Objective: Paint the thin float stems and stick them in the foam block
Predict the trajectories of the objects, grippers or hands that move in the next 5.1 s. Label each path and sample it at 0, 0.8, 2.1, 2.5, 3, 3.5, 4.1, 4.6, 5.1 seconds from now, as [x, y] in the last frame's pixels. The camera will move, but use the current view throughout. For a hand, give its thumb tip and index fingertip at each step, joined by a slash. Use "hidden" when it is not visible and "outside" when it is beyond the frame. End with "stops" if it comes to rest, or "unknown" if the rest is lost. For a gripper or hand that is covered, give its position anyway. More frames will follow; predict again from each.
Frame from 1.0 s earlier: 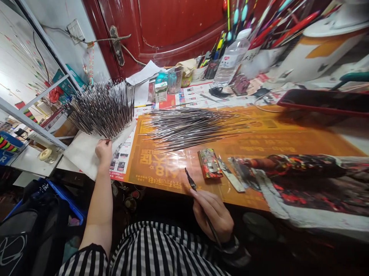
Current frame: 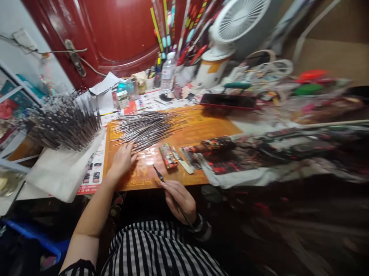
thin dark paintbrush: [174, 199] [190, 165] [179, 188] [179, 187] [177, 186] [178, 187] [151, 193] [150, 192] [162, 197]
thin dark float stem: [140, 147] [145, 156] [146, 156] stops
left hand: [137, 155]/[136, 150] [132, 160]/[132, 160] [133, 161]/[134, 160] [133, 161]/[134, 159] [133, 161]/[134, 159] [133, 162]/[134, 159] stops
right hand: [168, 192]/[162, 184] [186, 165]/[185, 153] [174, 184]/[170, 174] [173, 182]/[169, 171] [173, 180]/[171, 170] [172, 182]/[170, 173] [150, 189]/[144, 180] [150, 189]/[144, 179] [159, 192]/[153, 183]

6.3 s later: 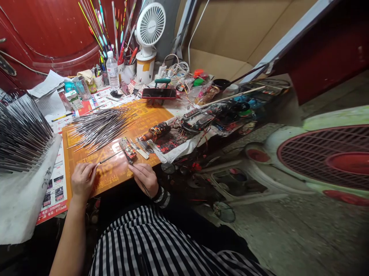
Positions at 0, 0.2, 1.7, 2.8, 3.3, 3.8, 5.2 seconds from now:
thin dark paintbrush: [138, 178] [139, 178] [142, 186] [148, 184] [140, 155] [140, 154] [140, 177]
thin dark float stem: [108, 158] [109, 158] [37, 155] hidden hidden hidden hidden
left hand: [96, 168]/[97, 166] [96, 168]/[97, 166] [39, 178]/[42, 178] [88, 158]/[89, 157] [93, 167]/[94, 163] stops
right hand: [136, 174]/[129, 166] [136, 173]/[130, 165] [136, 179]/[132, 176] [142, 178]/[136, 171] [137, 155]/[133, 143] [137, 154]/[133, 142] [136, 174]/[130, 166]

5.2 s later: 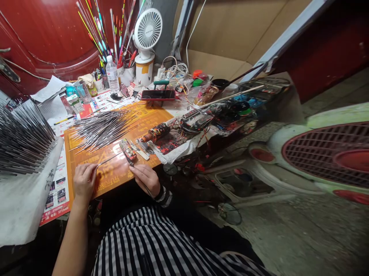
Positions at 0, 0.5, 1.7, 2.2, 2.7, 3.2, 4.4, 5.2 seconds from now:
thin dark paintbrush: [140, 179] [139, 178] [120, 195] [120, 195] [120, 194] [126, 200] [125, 200] [153, 183]
left hand: [97, 169]/[98, 165] [96, 169]/[98, 166] [98, 171]/[100, 168] [98, 171]/[100, 169] [98, 171]/[100, 169] [92, 173]/[94, 171] [38, 185]/[41, 186] [100, 150]/[101, 150]
right hand: [136, 175]/[131, 167] [136, 175]/[130, 166] [118, 190]/[110, 184] [118, 190]/[109, 183] [119, 190]/[109, 184] [122, 194]/[113, 191] [122, 193]/[112, 190] [144, 176]/[139, 168]

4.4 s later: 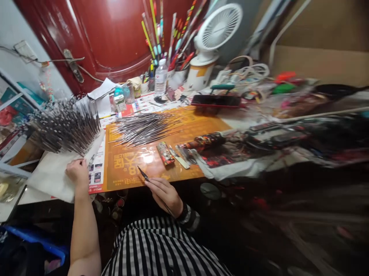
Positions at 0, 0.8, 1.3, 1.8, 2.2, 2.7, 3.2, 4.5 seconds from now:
thin dark paintbrush: [157, 195] [195, 188] [183, 158] [183, 158] [188, 166] [178, 182] [177, 180] [151, 188]
thin dark float stem: hidden [145, 147] [144, 153] [144, 153] [145, 153] [145, 155] [145, 155] [146, 158]
left hand: [84, 160]/[85, 161] [138, 143]/[139, 144] [131, 158]/[132, 156] [129, 159]/[132, 155] [132, 159]/[134, 156] [132, 160]/[134, 157] [132, 160]/[134, 158] [133, 161]/[135, 161]
right hand: [154, 189]/[146, 181] [184, 179]/[181, 168] [179, 157]/[178, 144] [178, 157]/[178, 143] [181, 165]/[180, 153] [172, 177]/[170, 166] [172, 176]/[167, 165] [149, 186]/[143, 176]

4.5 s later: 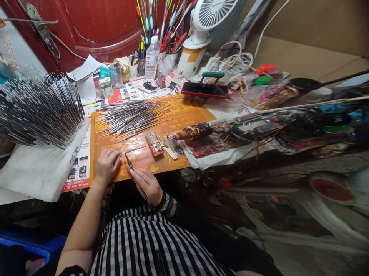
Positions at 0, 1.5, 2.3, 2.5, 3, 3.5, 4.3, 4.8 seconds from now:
thin dark paintbrush: [140, 182] [142, 187] [143, 193] [144, 193] [144, 195] [145, 195] [144, 192] [177, 187]
white foam block with stems: [46, 149] [46, 149] [46, 149] [46, 149] [46, 149] [51, 156] [47, 150] [42, 140]
thin dark float stem: [134, 150] [136, 150] [60, 136] [61, 135] [65, 136] hidden hidden hidden
left hand: [120, 155]/[122, 154] [121, 155]/[122, 155] [59, 158]/[61, 157] [61, 157]/[63, 156] [65, 158]/[67, 158] [40, 201]/[46, 186] [73, 180]/[70, 169] [86, 166]/[83, 160]
right hand: [136, 179]/[131, 171] [137, 181]/[132, 173] [138, 186]/[133, 181] [139, 187]/[133, 182] [139, 187]/[134, 183] [139, 187]/[134, 185] [140, 187]/[133, 183] [167, 176]/[161, 168]

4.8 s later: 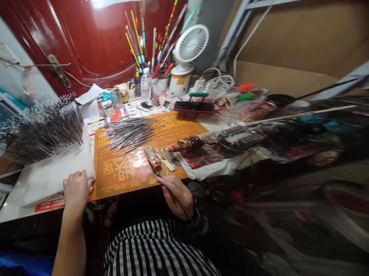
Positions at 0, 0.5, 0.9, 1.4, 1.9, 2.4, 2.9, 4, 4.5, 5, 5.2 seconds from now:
thin dark paintbrush: [172, 196] [248, 202] [263, 198] [287, 195] [293, 192] [297, 199] [297, 203] [318, 224] [328, 237] [298, 222] [295, 219]
white foam block with stems: [53, 155] [60, 153] stops
pile of thin dark float stems: [129, 133] [132, 129] [133, 128] [134, 136] [135, 137] [132, 136] [131, 138] [137, 135] stops
left hand: [91, 179]/[88, 173] [135, 137]/[128, 128] [133, 146]/[135, 136] [137, 111]/[140, 110] [138, 109]/[135, 109] [135, 119]/[133, 115] [128, 126]/[131, 121] [136, 130]/[136, 124] [140, 150]/[134, 134] [121, 153]/[122, 140] [126, 156]/[131, 145]
right hand: [164, 187]/[157, 179] [234, 188]/[225, 178] [245, 183]/[236, 172] [270, 182]/[257, 172] [279, 182]/[265, 177] [281, 186]/[269, 179] [278, 188]/[266, 180] [291, 205]/[278, 193] [298, 213]/[283, 199] [273, 202]/[260, 190] [272, 201]/[261, 189]

